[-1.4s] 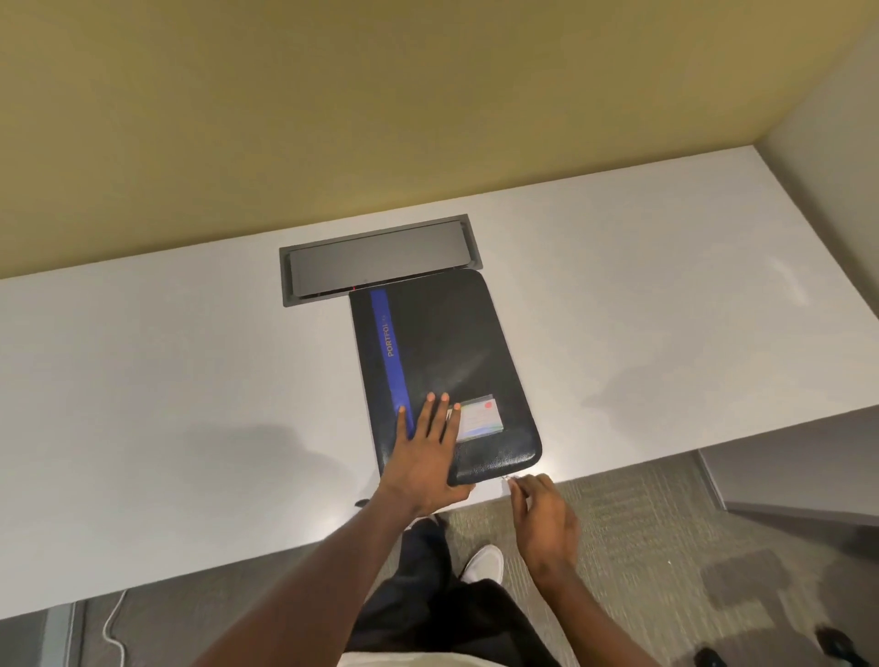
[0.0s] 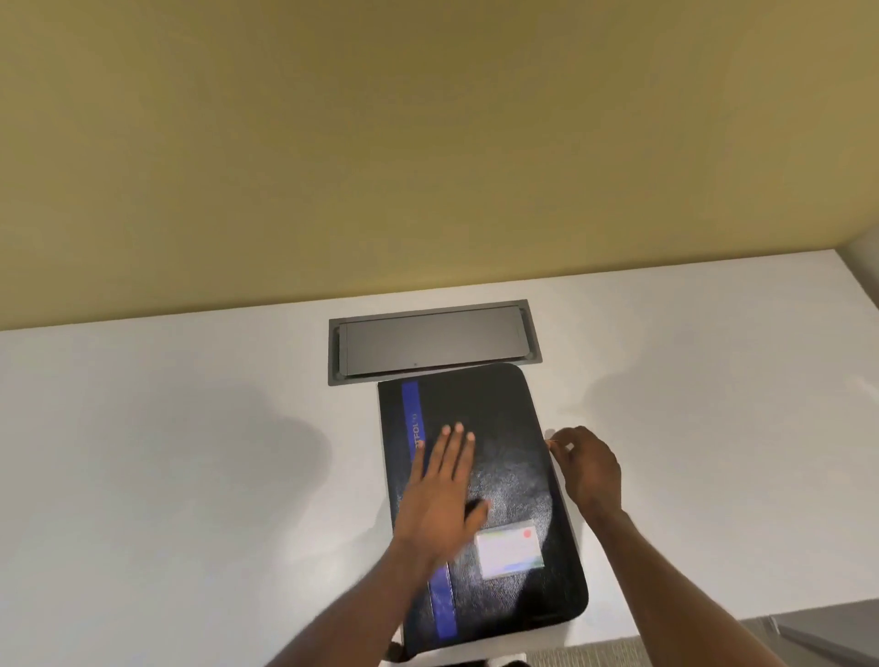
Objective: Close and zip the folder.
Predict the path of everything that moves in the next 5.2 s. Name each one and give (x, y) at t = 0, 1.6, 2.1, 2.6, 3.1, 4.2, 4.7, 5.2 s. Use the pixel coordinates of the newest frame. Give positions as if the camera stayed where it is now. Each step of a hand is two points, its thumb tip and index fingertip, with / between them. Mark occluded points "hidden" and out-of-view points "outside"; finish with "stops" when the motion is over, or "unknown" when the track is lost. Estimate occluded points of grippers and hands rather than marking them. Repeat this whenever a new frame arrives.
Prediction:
black portfolio folder with blue stripe: (478, 498) (471, 462) (469, 454) (474, 476) (476, 492) (465, 509) (394, 434) (391, 405)
left hand: (490, 497)/(468, 435) (478, 387)/(468, 363) (487, 377)/(475, 362) (463, 389)/(458, 372) (418, 410)/(393, 378) (402, 520)/(399, 522) (327, 441)/(328, 442) (330, 410)/(330, 417)
right hand: (554, 442)/(554, 447) (478, 353)/(472, 356) (395, 361)/(396, 364) (414, 346)/(402, 339) (486, 390)/(495, 361) (514, 530)/(530, 508) (446, 445)/(457, 430) (442, 403)/(451, 397)

